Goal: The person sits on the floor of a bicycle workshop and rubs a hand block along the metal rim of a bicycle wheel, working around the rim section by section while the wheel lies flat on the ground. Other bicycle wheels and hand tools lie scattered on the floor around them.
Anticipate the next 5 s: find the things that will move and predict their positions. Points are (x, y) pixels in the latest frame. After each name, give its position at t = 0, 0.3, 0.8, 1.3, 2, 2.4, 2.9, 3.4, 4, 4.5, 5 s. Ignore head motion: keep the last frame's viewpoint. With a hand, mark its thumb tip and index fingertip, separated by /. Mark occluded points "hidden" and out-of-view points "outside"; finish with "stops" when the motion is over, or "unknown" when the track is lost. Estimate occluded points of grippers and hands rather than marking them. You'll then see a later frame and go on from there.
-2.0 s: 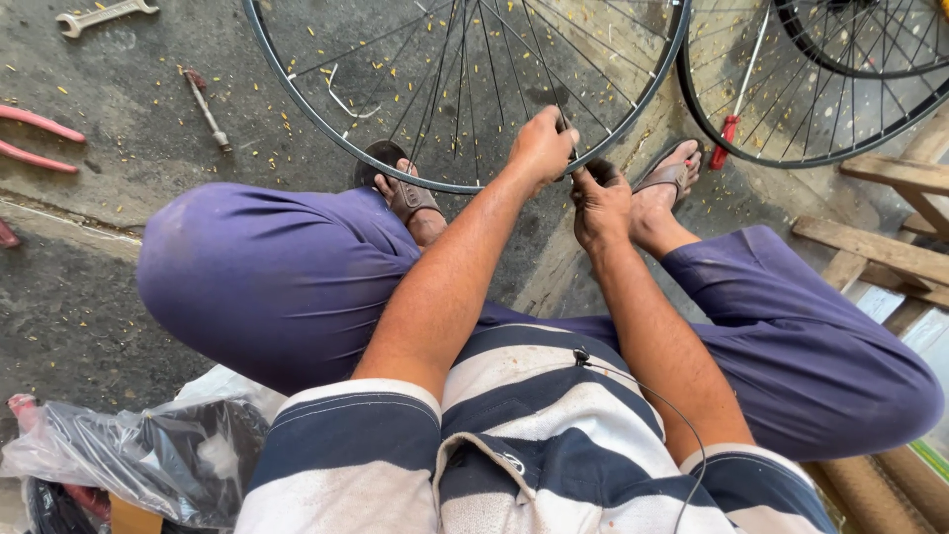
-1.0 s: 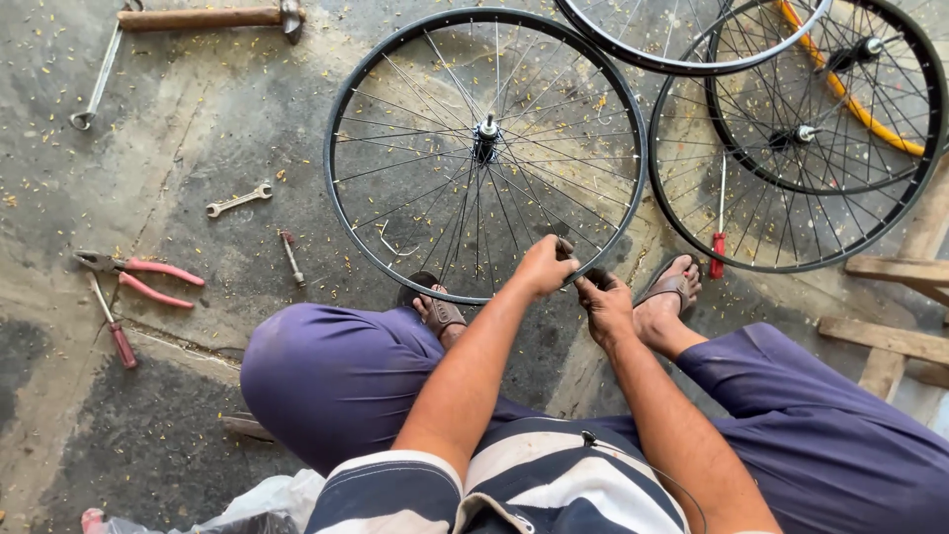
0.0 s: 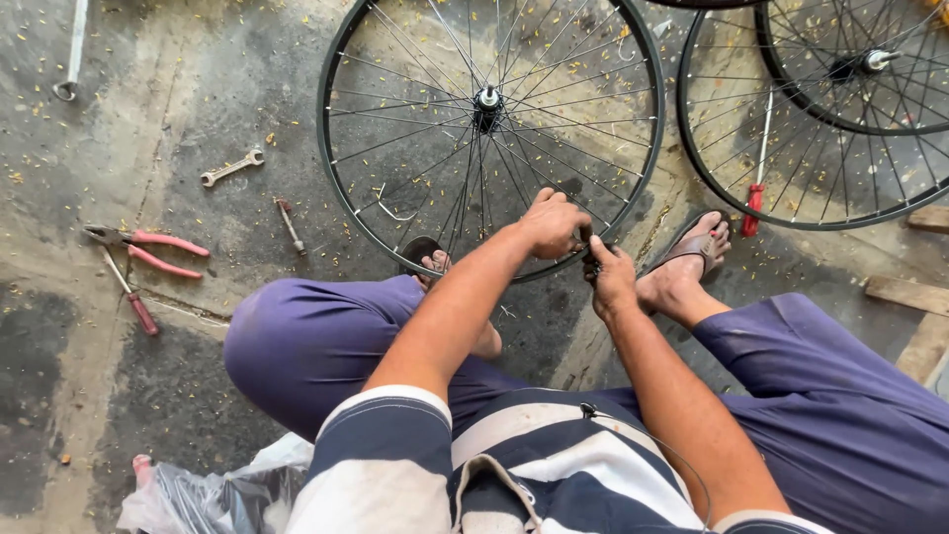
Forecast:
black spoked bicycle wheel: (488, 113) (491, 113) (495, 110) (515, 145) (505, 108) stops
left hand: (577, 248)/(582, 236) (592, 244)/(582, 241) (598, 243)/(588, 242) (505, 168)/(477, 141) (473, 166)/(466, 148) (507, 159)/(498, 150) (482, 130)/(483, 126) (514, 126)/(493, 120) (475, 150)/(471, 143) (473, 154)/(468, 148) (487, 164)/(480, 158)
right hand: (595, 237)/(593, 246) (604, 238)/(599, 246) (611, 234)/(607, 243) (627, 216)/(625, 231) (598, 231)/(612, 235) stops

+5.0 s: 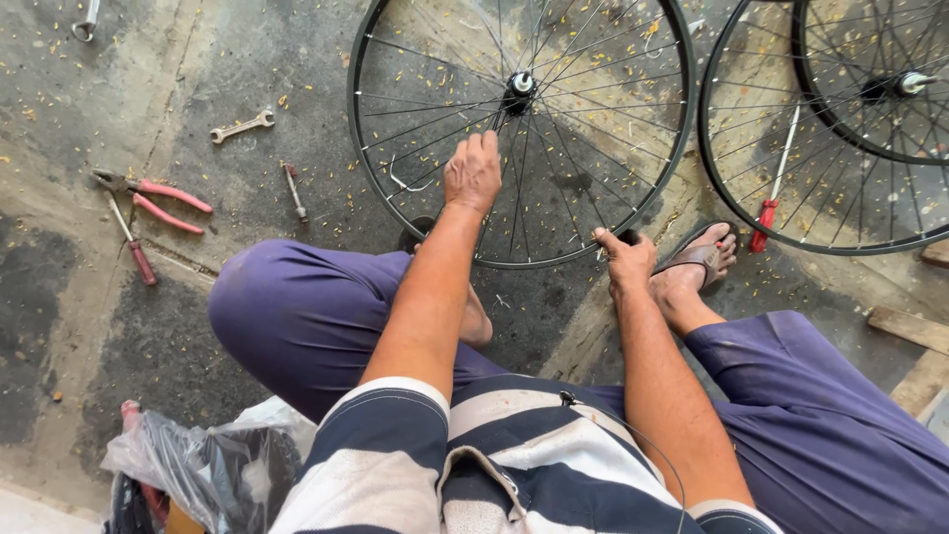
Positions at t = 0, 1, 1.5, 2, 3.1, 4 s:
black spoked bicycle wheel: (519, 93) (517, 93) (515, 91) (479, 124) (494, 109) (516, 132)
left hand: (497, 150)/(491, 143) (548, 161)/(537, 164) (546, 224)/(532, 216) (562, 236)/(548, 224) (610, 218)/(594, 213) (641, 209)/(625, 207)
right hand: (598, 231)/(611, 233) (595, 230)/(610, 236) (592, 227)/(606, 233) (603, 211)/(611, 212) (664, 237)/(663, 232) (666, 245)/(670, 238)

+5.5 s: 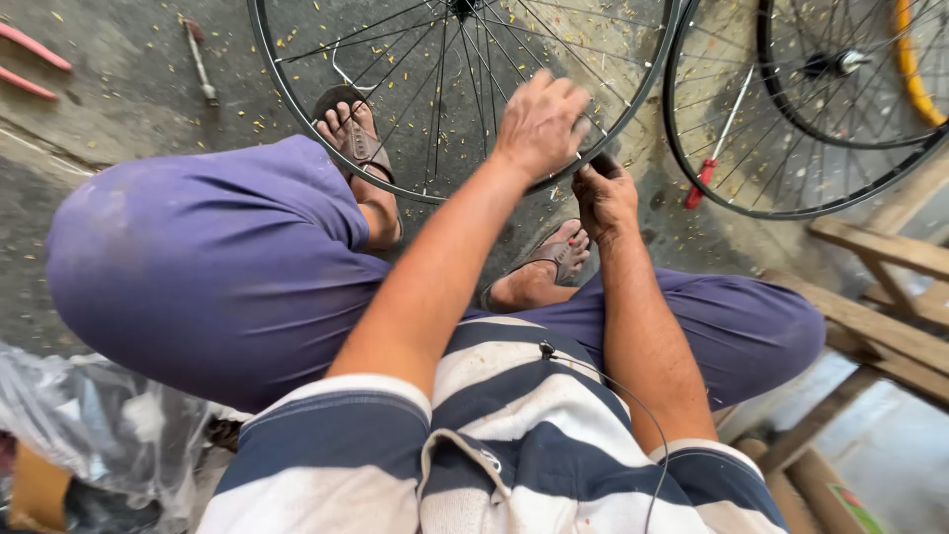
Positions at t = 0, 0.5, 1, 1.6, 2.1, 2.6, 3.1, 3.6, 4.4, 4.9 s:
black spoked bicycle wheel: (464, 12) (466, 5) (462, 5) (462, 7) (458, 11) (455, 30) (452, 50) (451, 69) stops
left hand: (586, 126)/(576, 109) (573, 163)/(575, 151) (566, 160)/(560, 156) (565, 161)/(558, 158) (558, 166)/(551, 162) (541, 183)/(535, 182) (529, 203)/(535, 206) (533, 210)/(535, 210) stops
right hand: (581, 164)/(583, 149) (582, 168)/(591, 154) (566, 172)/(574, 164) (562, 174)/(572, 165) (560, 174)/(574, 161) (571, 169)/(572, 165) (618, 32)/(632, 21) (605, 25)/(615, 1) outside outside

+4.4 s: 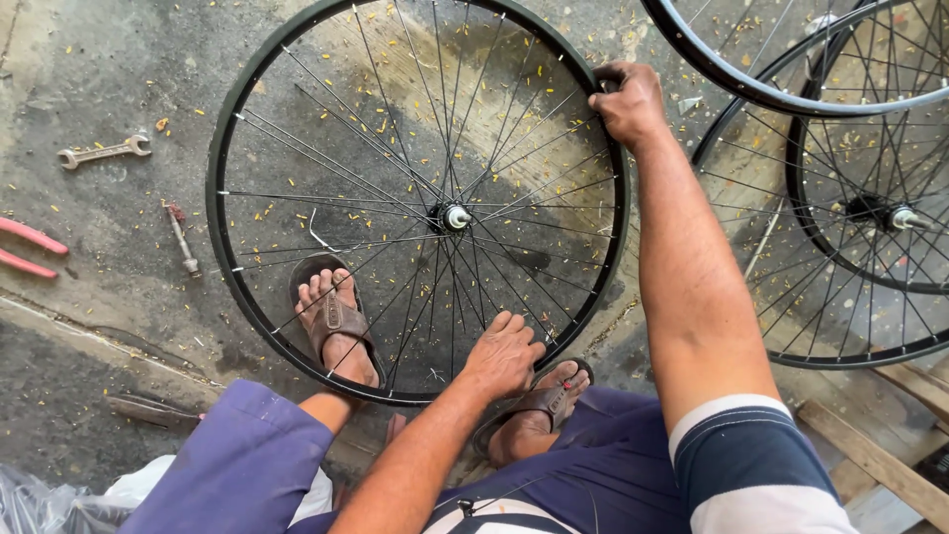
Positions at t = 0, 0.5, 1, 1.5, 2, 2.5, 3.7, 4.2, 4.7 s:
black spoked bicycle wheel: (443, 217) (443, 217) (445, 219) (444, 218) (441, 189) (433, 175) (432, 180) (439, 181) (438, 187)
left hand: (528, 365)/(529, 360) (527, 366)/(528, 360) (525, 366)/(528, 362) (524, 362)/(527, 359) (528, 339)/(535, 335) (529, 307)/(531, 285) (531, 297)/(528, 273) (486, 266)/(467, 245) (457, 270)/(442, 268)
right hand: (592, 103)/(592, 77) (592, 100)/(593, 66) (542, 39)/(538, 16) (544, 44)/(554, 9) (620, 234)/(634, 232) (576, 274)/(572, 292) (568, 265)/(565, 275) (575, 285)/(580, 287) (575, 291)/(579, 294)

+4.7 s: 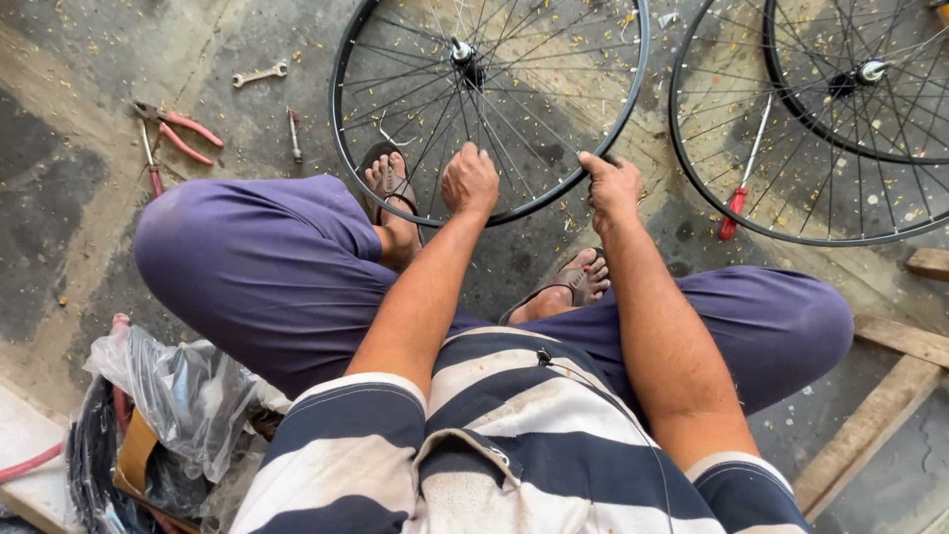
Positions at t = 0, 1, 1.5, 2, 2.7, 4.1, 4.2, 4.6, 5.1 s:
black spoked bicycle wheel: (472, 67) (452, 59) (471, 76) (480, 98) (477, 83) (470, 74) (469, 75) (465, 76) (465, 82)
left hand: (488, 149)/(478, 155) (550, 160)/(545, 158) (575, 171)/(568, 168) (583, 183)/(578, 180) (582, 185)/(573, 174) (573, 179)/(558, 163) (572, 180)/(556, 165) (569, 182)/(554, 165) (569, 184)/(553, 173)
right hand: (584, 155)/(589, 163) (606, 164)/(604, 151) (594, 190)/(595, 199) (582, 197)/(590, 192) (578, 198)/(581, 196) (574, 196)/(575, 189) (574, 196)/(574, 190) (572, 203)/(572, 198) (590, 186)/(578, 196)

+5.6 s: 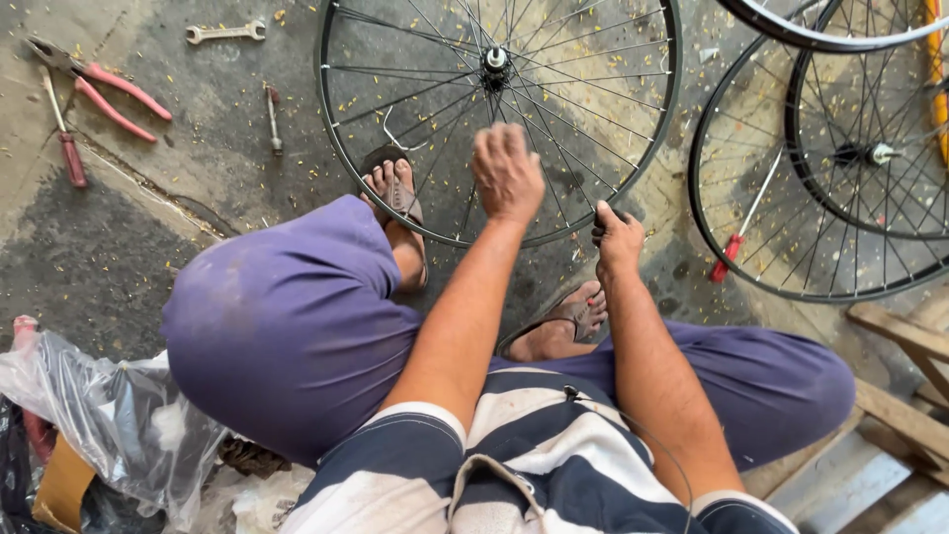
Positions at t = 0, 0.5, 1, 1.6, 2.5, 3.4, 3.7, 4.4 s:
black spoked bicycle wheel: (495, 70) (497, 69) (480, 82) (469, 71) (469, 70) (478, 74) (475, 77) (471, 107)
left hand: (535, 157)/(516, 134) (516, 106)/(492, 97) (486, 102)/(484, 110) (456, 152)/(448, 145) (480, 147)/(467, 146) (563, 207)/(545, 200) (568, 197)/(550, 188) (572, 198)/(560, 190)
right hand: (601, 198)/(602, 210) (608, 197)/(605, 206) (600, 188)/(607, 192) (592, 178)/(596, 179) (588, 182)/(591, 183) (600, 205)/(610, 205) (602, 236)/(606, 229) (578, 218)/(583, 209)

